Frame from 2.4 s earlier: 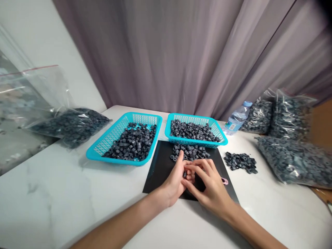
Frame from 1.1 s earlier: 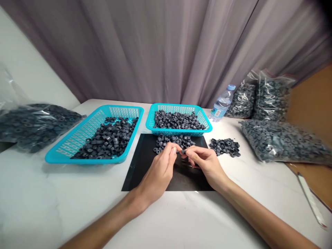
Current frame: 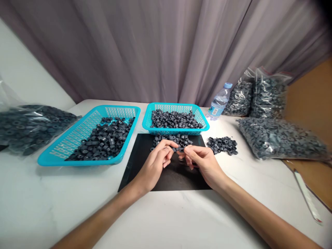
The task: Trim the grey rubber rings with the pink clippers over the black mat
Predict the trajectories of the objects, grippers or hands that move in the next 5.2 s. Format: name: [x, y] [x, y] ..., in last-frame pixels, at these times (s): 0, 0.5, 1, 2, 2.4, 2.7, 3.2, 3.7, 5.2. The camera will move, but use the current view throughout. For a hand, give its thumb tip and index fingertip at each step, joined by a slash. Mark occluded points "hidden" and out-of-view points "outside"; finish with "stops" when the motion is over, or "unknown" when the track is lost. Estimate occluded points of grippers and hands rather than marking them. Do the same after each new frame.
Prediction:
pink clippers: [188, 165] [188, 165] [188, 165] [188, 165] [188, 165] [188, 165] [188, 165] [187, 163] [180, 152]
grey rubber ring: [181, 149] [183, 148] [182, 147] [183, 151] [183, 151] [180, 151] [177, 152] [179, 160] [172, 152]
left hand: [170, 147]/[177, 149] [177, 154]/[173, 151] [178, 152]/[176, 155] [175, 147]/[177, 153] [176, 145]/[178, 154] [128, 136]/[124, 144] [181, 156]/[182, 151] [179, 163]/[183, 158] [170, 153]/[176, 148]
right hand: [185, 148]/[192, 166] [187, 147]/[193, 164] [187, 146]/[191, 163] [187, 146]/[189, 160] [186, 146]/[185, 157] [183, 150]/[182, 160] [180, 153]/[178, 163] [187, 165]/[190, 159] [189, 157]/[181, 144]

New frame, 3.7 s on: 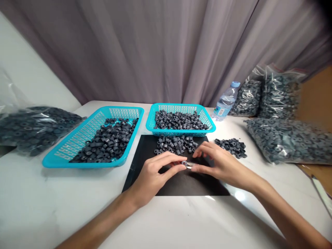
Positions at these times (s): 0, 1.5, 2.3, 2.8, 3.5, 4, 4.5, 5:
pink clippers: [193, 167] [187, 155] [187, 157] [188, 158] [188, 158] [188, 155] [186, 158] [187, 159]
grey rubber ring: [185, 163] [177, 155] [180, 158] [180, 159] [181, 160] [179, 157] [180, 160] [181, 160]
left hand: [184, 166]/[188, 161] [175, 156]/[181, 151] [177, 160]/[183, 155] [179, 160]/[184, 157] [179, 160]/[184, 157] [178, 158]/[184, 155] [179, 160]/[184, 155] [179, 161]/[185, 158]
right hand: [193, 168]/[195, 161] [195, 160]/[187, 146] [194, 161]/[187, 149] [194, 160]/[188, 149] [194, 161]/[188, 149] [197, 159]/[189, 146] [195, 161]/[186, 148] [195, 161]/[186, 149]

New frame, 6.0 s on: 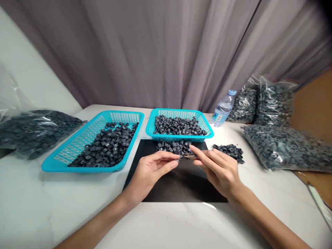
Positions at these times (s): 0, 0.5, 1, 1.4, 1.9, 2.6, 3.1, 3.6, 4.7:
pink clippers: [189, 157] [193, 153] [197, 146] [199, 154] [198, 157] [197, 159] [196, 160] [197, 159] [200, 155]
grey rubber ring: hidden hidden hidden hidden [166, 157] [180, 166] stops
left hand: [177, 164]/[179, 158] [178, 164]/[177, 152] [150, 145]/[155, 140] [107, 134]/[114, 128] [163, 158]/[167, 156] [180, 171]/[183, 164] [181, 173]/[185, 166] [181, 173]/[185, 164] [181, 168]/[184, 164]
right hand: [198, 161]/[192, 147] [199, 158]/[193, 144] [202, 151]/[197, 148] [187, 156]/[195, 156] [188, 155]/[189, 160] [186, 162]/[188, 167] [184, 166]/[184, 170] [185, 164]/[186, 170] [195, 154]/[192, 159]

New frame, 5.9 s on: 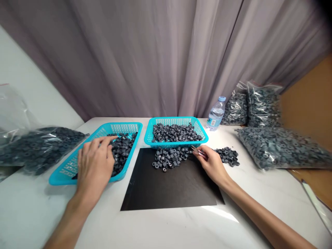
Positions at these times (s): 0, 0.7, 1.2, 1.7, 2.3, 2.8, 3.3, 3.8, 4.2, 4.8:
pink clippers: [200, 152] [194, 166] [192, 167] [194, 163] stops
grey rubber ring: hidden [175, 164] [176, 171] [172, 165] [175, 167] [175, 167] [175, 167] [174, 167] [176, 169] [175, 171]
left hand: [113, 144]/[116, 137] [175, 175]/[176, 164] [177, 175]/[176, 170] [174, 170]/[171, 165] [176, 172]/[174, 165] [176, 172]/[175, 165] [175, 168]/[175, 165] [173, 167]/[175, 165] [175, 168]/[177, 168] [174, 167]/[179, 166]
right hand: [195, 152]/[196, 157] [182, 167]/[182, 167] [181, 171]/[183, 173] [183, 169]/[183, 165] [182, 171]/[183, 168] [184, 170]/[181, 163] [183, 170]/[184, 169] [184, 171]/[186, 171] [184, 169]/[185, 172] [186, 165]/[186, 176]

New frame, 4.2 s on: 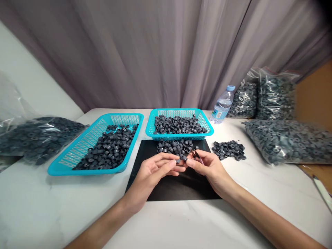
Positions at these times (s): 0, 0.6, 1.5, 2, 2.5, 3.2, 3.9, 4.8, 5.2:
pink clippers: [197, 156] [196, 156] [193, 164] [201, 146] [201, 151] [190, 164] [190, 158] [191, 158] [191, 155]
grey rubber ring: [178, 162] [178, 163] [178, 169] hidden hidden hidden hidden hidden hidden
grey rubber ring: [185, 158] [185, 160] [182, 167] hidden hidden hidden hidden hidden hidden
left hand: [177, 161]/[179, 160] [176, 159]/[182, 159] [177, 161]/[184, 165] [139, 142]/[140, 137] [154, 150]/[157, 146] [181, 170]/[182, 168] [177, 162]/[177, 161] [176, 161]/[178, 162] [176, 160]/[177, 163]
right hand: [187, 162]/[188, 164] [189, 157]/[189, 169] [183, 165]/[189, 174] [195, 148]/[197, 145] [193, 151]/[195, 152] [182, 164]/[183, 169] [185, 161]/[185, 163] [186, 160]/[188, 165] [187, 157]/[188, 166]

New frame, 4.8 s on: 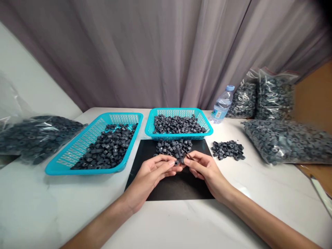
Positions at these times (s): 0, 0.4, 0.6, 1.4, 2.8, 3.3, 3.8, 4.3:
pink clippers: [190, 158] [190, 155] [191, 156] [191, 157] [193, 167] stops
left hand: [175, 161]/[177, 162] [175, 160]/[176, 162] [175, 160]/[175, 162] [177, 161]/[178, 161] [181, 172]/[176, 162] [179, 170]/[173, 161] [178, 169]/[175, 163] [176, 169]/[175, 165]
right hand: [185, 160]/[187, 165] [186, 157]/[187, 166] [186, 158]/[187, 167] [186, 159]/[185, 166] [182, 168]/[182, 167] [182, 172]/[180, 165] [184, 168]/[181, 164] [184, 166]/[181, 159]

